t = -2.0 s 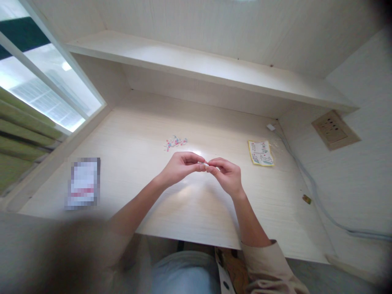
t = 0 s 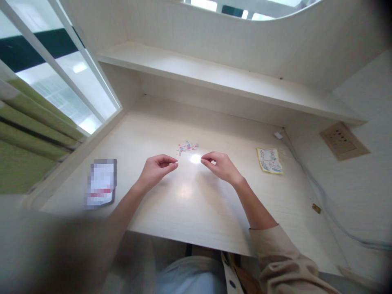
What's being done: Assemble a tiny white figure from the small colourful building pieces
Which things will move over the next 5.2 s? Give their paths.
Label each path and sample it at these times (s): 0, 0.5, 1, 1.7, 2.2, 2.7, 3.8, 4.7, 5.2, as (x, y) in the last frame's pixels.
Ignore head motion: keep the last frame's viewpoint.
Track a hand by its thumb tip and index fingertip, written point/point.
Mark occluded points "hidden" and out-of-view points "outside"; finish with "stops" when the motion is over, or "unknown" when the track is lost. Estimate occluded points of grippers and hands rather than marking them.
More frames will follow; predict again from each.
tiny white strand of assembled pieces: (178, 162) (170, 163) (171, 162) (204, 166) (218, 167) (220, 167) (221, 169) (220, 172) (221, 173)
tiny building piece: hidden hidden (181, 151) (212, 165) (220, 168) (222, 168) (223, 170) hidden hidden
left hand: (179, 165)/(177, 162) (170, 166)/(168, 163) (172, 164)/(170, 162) (205, 169)/(203, 166) (219, 171)/(215, 166) (220, 169)/(217, 165) (220, 171)/(218, 167) (220, 175)/(220, 172) (221, 175)/(220, 172)
right hand: (204, 161)/(201, 162) (184, 153)/(181, 154) (182, 152)/(182, 154) (213, 167)/(211, 164) (221, 170)/(220, 167) (223, 169)/(220, 168) (225, 172)/(222, 171) (222, 177)/(219, 176) (223, 177)/(220, 177)

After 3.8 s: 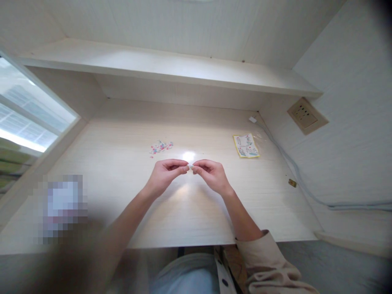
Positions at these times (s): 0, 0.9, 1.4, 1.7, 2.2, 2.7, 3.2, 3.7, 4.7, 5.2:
tiny white strand of assembled pieces: (190, 166) (190, 170) (190, 170) (190, 170) (190, 171) (190, 172) (191, 174) (190, 175) (193, 171) (175, 170)
left hand: (189, 169)/(187, 164) (188, 173)/(190, 170) (189, 173)/(189, 170) (190, 173)/(190, 170) (190, 173)/(190, 170) (190, 174)/(190, 170) (190, 176)/(191, 172) (190, 177)/(191, 174) (192, 173)/(190, 169) (175, 174)/(174, 169)
right hand: (193, 169)/(192, 168) (191, 174)/(191, 174) (193, 174)/(191, 175) (193, 175)/(191, 175) (193, 175)/(192, 175) (193, 176)/(192, 176) (193, 177)/(192, 177) (193, 179)/(192, 178) (194, 174)/(192, 172) (192, 174)/(193, 172)

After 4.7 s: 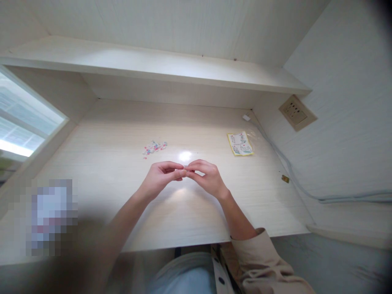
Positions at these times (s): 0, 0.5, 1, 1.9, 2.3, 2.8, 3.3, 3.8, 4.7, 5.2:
tiny white strand of assembled pieces: (186, 171) (167, 171) (136, 178) (134, 176) (156, 162) (185, 163) (187, 168) stops
tiny building piece: hidden hidden hidden (142, 151) (157, 155) (190, 164) (189, 168) (189, 170) hidden hidden
left hand: (185, 173)/(183, 169) (167, 175)/(167, 169) (134, 181)/(137, 178) (132, 178)/(135, 177) (155, 166)/(155, 163) (185, 165)/(184, 163) (185, 170)/(186, 167) (186, 173)/(187, 170) stops
right hand: (187, 174)/(185, 172) (186, 174)/(186, 172) (156, 165)/(156, 167) (142, 150)/(143, 153) (157, 156)/(158, 157) (191, 167)/(189, 164) (191, 170)/(188, 168) stops

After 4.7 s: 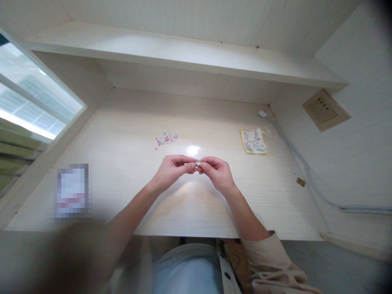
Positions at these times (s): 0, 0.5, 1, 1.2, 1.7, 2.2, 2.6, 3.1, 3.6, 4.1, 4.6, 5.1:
tiny white strand of assembled pieces: (198, 163) (198, 163) (198, 163) (199, 164) (199, 164) (196, 160) (198, 158) (199, 152) (199, 153) (199, 153) (199, 154) (199, 150)
left hand: (197, 167)/(197, 162) (197, 167)/(198, 163) (197, 167)/(198, 163) (197, 167)/(198, 163) (197, 168)/(199, 163) (192, 165)/(190, 160) (193, 161)/(192, 157) (194, 155)/(193, 153) (195, 155)/(193, 153) (194, 156)/(193, 154) (194, 156)/(193, 154) (194, 152)/(193, 150)
right hand: (201, 165)/(200, 162) (202, 164)/(200, 162) (202, 164)/(200, 162) (202, 165)/(201, 162) (202, 165)/(201, 163) (204, 162)/(203, 160) (204, 161)/(204, 158) (205, 154)/(204, 153) (204, 154)/(204, 153) (204, 155)/(204, 154) (204, 155)/(203, 154) (205, 151)/(203, 149)

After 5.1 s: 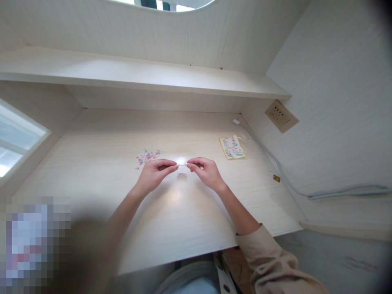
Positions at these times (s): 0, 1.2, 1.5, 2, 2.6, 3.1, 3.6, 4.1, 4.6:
tiny white strand of assembled pieces: (183, 165) (185, 157) stops
left hand: (178, 168)/(177, 166) (181, 157)/(182, 159) (181, 158)/(182, 158) (176, 157)/(177, 153) (174, 160)/(174, 156) stops
right hand: (188, 166)/(187, 164) (191, 158)/(188, 158) (191, 157)/(188, 155) (193, 157)/(191, 154) stops

